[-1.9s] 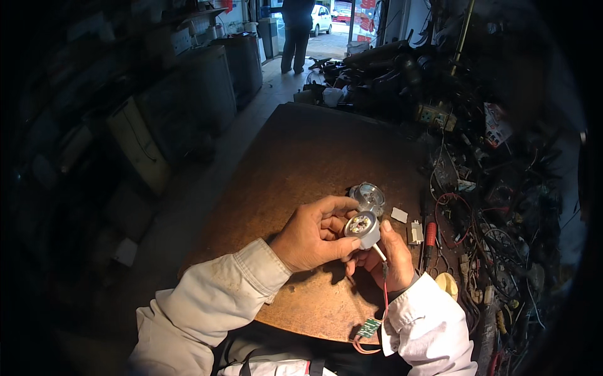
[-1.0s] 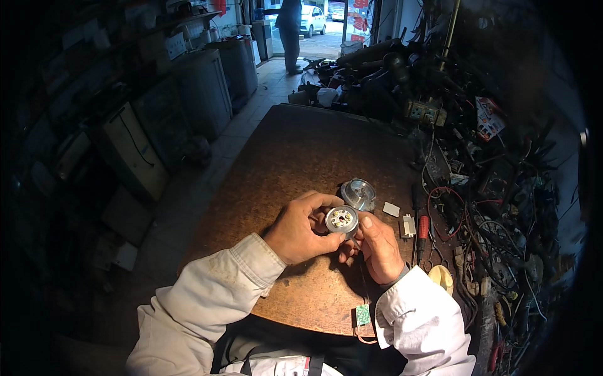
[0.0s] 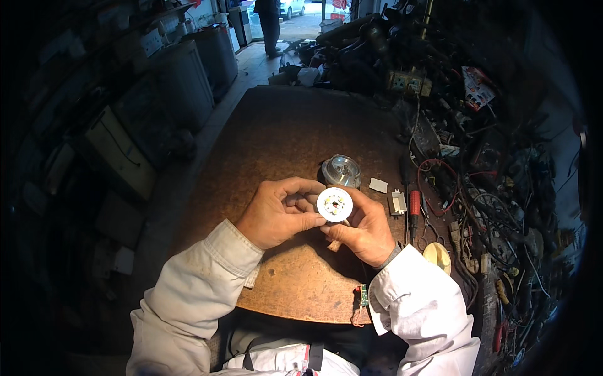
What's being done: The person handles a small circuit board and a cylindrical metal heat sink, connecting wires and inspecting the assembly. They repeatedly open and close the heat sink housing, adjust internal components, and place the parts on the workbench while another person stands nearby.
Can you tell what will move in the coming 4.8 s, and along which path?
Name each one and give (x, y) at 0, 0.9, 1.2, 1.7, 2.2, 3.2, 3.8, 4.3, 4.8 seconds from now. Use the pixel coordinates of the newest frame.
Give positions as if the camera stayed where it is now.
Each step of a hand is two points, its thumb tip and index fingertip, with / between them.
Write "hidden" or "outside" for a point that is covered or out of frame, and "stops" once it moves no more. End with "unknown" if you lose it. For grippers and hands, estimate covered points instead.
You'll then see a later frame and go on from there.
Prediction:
cylindrical metal heat sink with LED plate: (334, 205) (336, 205) (332, 207) (327, 206) (326, 207) (314, 219) (316, 218) stops
left hand: (322, 219)/(325, 191) (318, 217)/(326, 187) (317, 221)/(325, 190) (312, 218)/(320, 189) (310, 219)/(318, 189) (306, 211)/(312, 199) (310, 211)/(314, 200) (315, 210)/(317, 198) (316, 212)/(316, 199)
right hand: (321, 229)/(325, 190) (320, 225)/(329, 179) (318, 223)/(330, 179) (315, 221)/(327, 178) (316, 222)/(327, 180) (319, 232)/(317, 191) (318, 230)/(319, 192) (311, 235)/(317, 196) (309, 233)/(317, 197)

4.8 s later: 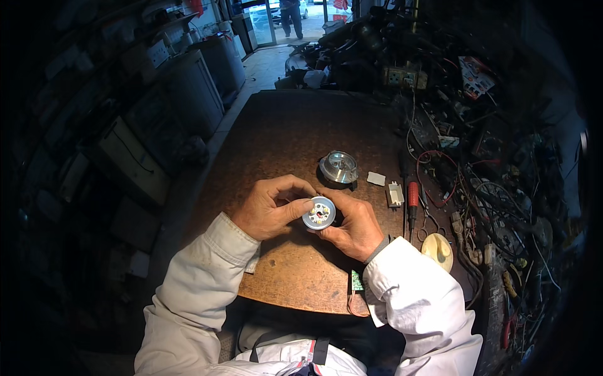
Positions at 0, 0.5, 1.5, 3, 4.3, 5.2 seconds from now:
cylindrical metal heat sink with LED plate: (318, 213) (318, 212) (317, 208) (305, 203) stops
small green circuit board with wires: (356, 281) (356, 281) (356, 281) (350, 277) (322, 252) (324, 251)
left hand: (312, 206)/(314, 193) (312, 203)/(314, 193) (312, 206)/(315, 192) (346, 290)/(346, 261) (319, 263)/(320, 235) (321, 263)/(319, 234)
right hand: (308, 226)/(315, 192) (308, 225)/(315, 193) (308, 227)/(314, 195) (349, 185)/(355, 169) (347, 195)/(349, 184) (346, 197)/(348, 185)

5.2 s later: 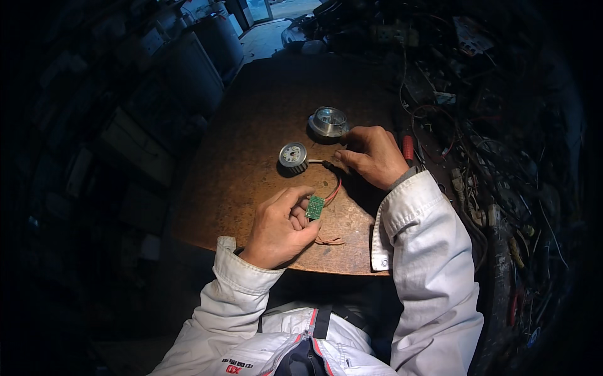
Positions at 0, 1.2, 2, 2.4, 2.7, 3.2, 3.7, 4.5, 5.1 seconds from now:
small green circuit board with wires: (315, 208) (316, 209) (314, 206) (316, 200) (313, 199) (312, 199) (312, 205) (310, 199) (309, 193)
left hand: (314, 222)/(311, 191) (316, 224)/(312, 195) (318, 220)/(312, 197) (310, 213)/(307, 189) (306, 211)/(306, 191) (304, 211)/(303, 194) (298, 210)/(297, 199) (305, 207)/(301, 193) (303, 204)/(302, 181)
right hand: (338, 153)/(341, 141) (337, 155)/(341, 143) (329, 185)/(333, 158) (326, 197)/(323, 186) (325, 197)/(322, 189) (327, 200)/(322, 192) (325, 208)/(321, 196) (316, 202)/(314, 194) (313, 190)/(307, 191)

